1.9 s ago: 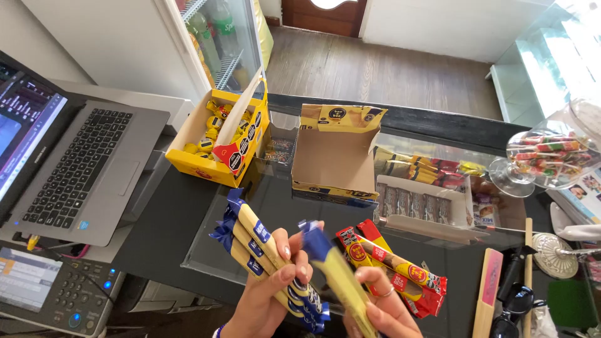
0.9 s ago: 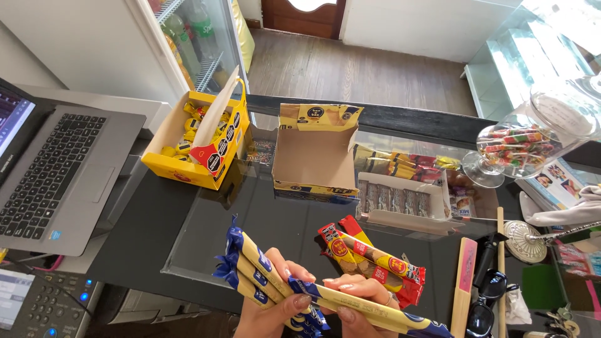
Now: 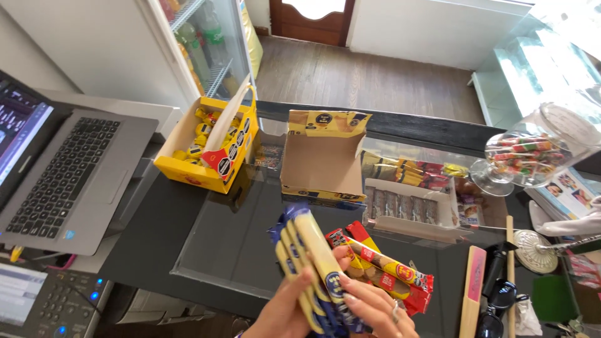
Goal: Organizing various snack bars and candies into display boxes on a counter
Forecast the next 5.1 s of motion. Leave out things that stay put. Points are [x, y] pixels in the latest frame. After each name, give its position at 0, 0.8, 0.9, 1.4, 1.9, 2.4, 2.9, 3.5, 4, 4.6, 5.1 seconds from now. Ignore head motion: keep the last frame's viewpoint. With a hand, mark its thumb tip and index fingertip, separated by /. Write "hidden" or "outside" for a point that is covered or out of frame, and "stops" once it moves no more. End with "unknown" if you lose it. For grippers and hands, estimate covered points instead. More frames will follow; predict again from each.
bunch of blue and cream snack bars: [304, 274] [295, 273] [298, 270] [310, 277] [378, 266] [335, 181] [308, 211] [310, 213] [309, 208] [322, 218] [312, 208]
bunch of red and yellow snack bars: [380, 266] [380, 266] [380, 266] [380, 266] [380, 266] [380, 266] [380, 266] [380, 266] [380, 266] [380, 266] [368, 261]
blue and cream snack bar: [321, 258] [299, 264] [301, 262] hidden hidden hidden hidden hidden hidden hidden hidden
left hand: [309, 267]/[345, 249] [304, 266]/[299, 246] [307, 269]/[309, 222] [326, 282]/[344, 292] [329, 227]/[328, 200] [297, 217]/[298, 216] [286, 221]/[283, 223] [257, 195]/[263, 196] [279, 214]/[275, 207] [320, 219]/[319, 190] [323, 232]/[318, 196]
right hand: [347, 332]/[345, 297] [351, 328]/[345, 310] [346, 325]/[349, 307] unknown

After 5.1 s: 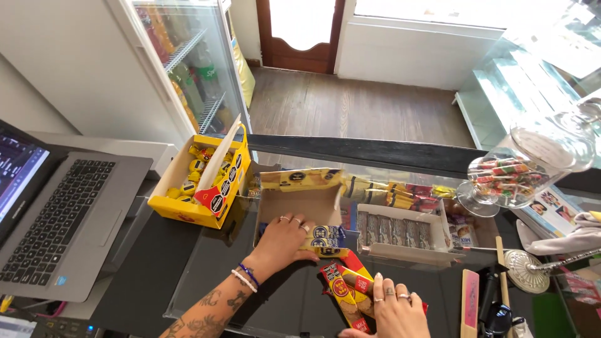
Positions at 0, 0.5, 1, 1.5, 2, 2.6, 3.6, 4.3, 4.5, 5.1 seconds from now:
bunch of red and yellow snack bars: [362, 289] [369, 294] [367, 300] [378, 307] [371, 305] [362, 299] [343, 300] [360, 310] [354, 311] [355, 307]
left hand: [318, 260]/[311, 224] [321, 263]/[315, 213] [360, 312]/[364, 287] [355, 315]/[363, 293] [363, 325]/[365, 294] [355, 319]/[323, 288] [342, 313]/[330, 279] [335, 305]/[332, 281] [316, 297]/[348, 291] [335, 298]/[346, 290]
right hand: outside/[384, 274] [378, 326]/[387, 302] [362, 307]/[357, 290] [381, 309]/[375, 296] [364, 309]/[367, 293] [364, 296]/[384, 299] [364, 303]/[361, 287] [379, 307]/[381, 279] [370, 303]/[374, 292] [359, 311]/[364, 289]

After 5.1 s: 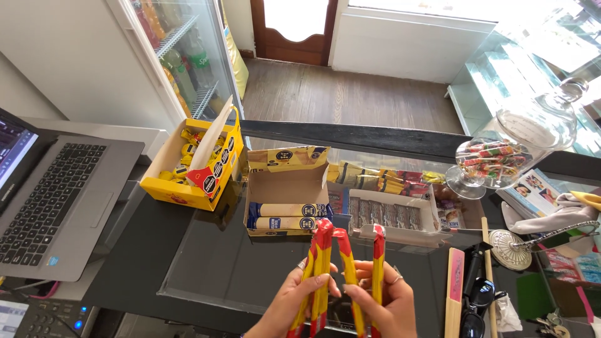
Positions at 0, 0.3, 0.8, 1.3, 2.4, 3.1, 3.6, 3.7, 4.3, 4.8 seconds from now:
bunch of red and yellow snack bars: [343, 280] [335, 279] [337, 279] [328, 274] [324, 282] [325, 294] [325, 297] [326, 298] [323, 300] [317, 300]
left hand: [325, 274]/[335, 268] [345, 287]/[345, 267] [332, 283]/[337, 269] [319, 303]/[333, 262] [307, 301]/[307, 264] [301, 299]/[302, 273] [300, 301]/[299, 273] [300, 304]/[296, 272] [317, 293]/[327, 275] [313, 289]/[317, 276]
right hand: [347, 288]/[353, 267] [336, 275]/[342, 275] [385, 262]/[359, 274] [350, 289]/[389, 244] [343, 298]/[345, 265] [355, 318]/[369, 282] [359, 324]/[374, 287] [363, 327]/[377, 288] [359, 333]/[378, 300] [357, 328]/[361, 306]

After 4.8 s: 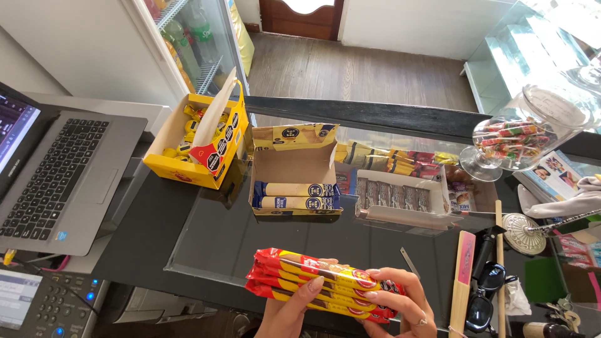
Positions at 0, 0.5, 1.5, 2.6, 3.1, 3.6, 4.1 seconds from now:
bunch of red and yellow snack bars: [324, 285] [323, 285] [325, 286] [323, 275] [321, 275] [319, 268] [320, 269]
left hand: [319, 274]/[324, 260] [314, 274]/[322, 260] [334, 294]/[331, 263] [329, 280]/[323, 252] [322, 281]/[317, 247] [323, 277]/[314, 243] [325, 278]/[322, 261]
right hand: [364, 314]/[368, 293] [366, 315]/[375, 294] [369, 315]/[383, 294] [357, 310]/[372, 291] [371, 312]/[384, 273] [517, 324]/[507, 323] [358, 283]/[377, 283]

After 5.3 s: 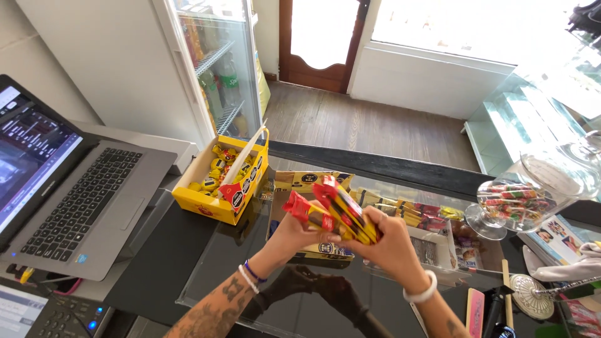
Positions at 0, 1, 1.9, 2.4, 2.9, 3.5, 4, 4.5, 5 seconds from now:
bunch of red and yellow snack bars: [333, 214] [302, 226] [311, 223] [306, 223] [308, 228] [318, 230] [316, 238] [315, 240] [326, 324]
left hand: [338, 238]/[336, 216] [308, 279]/[308, 263] [318, 256]/[305, 237] [324, 258]/[310, 226] [311, 258]/[315, 234] [326, 228]/[319, 211] [329, 260]/[324, 226] [330, 257]/[323, 225] [278, 238]/[262, 214]
right hand: [336, 245]/[355, 231] [318, 239]/[320, 228] [328, 228]/[329, 212] [317, 226]/[316, 213] [320, 231]/[327, 225] [376, 209]/[351, 209] [351, 220]/[347, 217] [341, 223]/[347, 221] [367, 209]/[353, 201]

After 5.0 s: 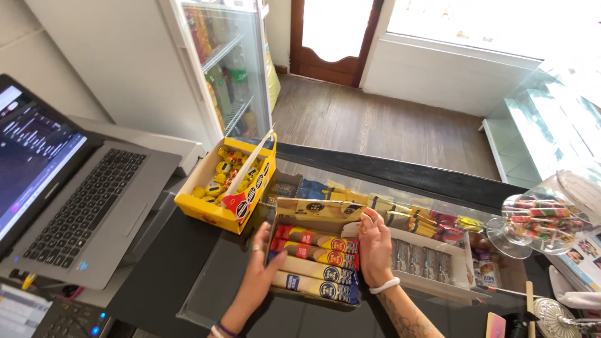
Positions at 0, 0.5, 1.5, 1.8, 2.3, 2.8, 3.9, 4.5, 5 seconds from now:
open tan cardboard display box: [317, 251] [317, 251] [320, 295] [322, 301] outside outside outside outside outside
left hand: [283, 251]/[267, 223] [274, 250]/[273, 224] [282, 259]/[296, 252] [277, 255]/[296, 256] [245, 334]/[255, 296] outside outside outside outside
right hand: [379, 221]/[364, 210] [397, 224]/[366, 214] [378, 315]/[374, 305] [385, 310]/[375, 313] outside outside outside outside outside

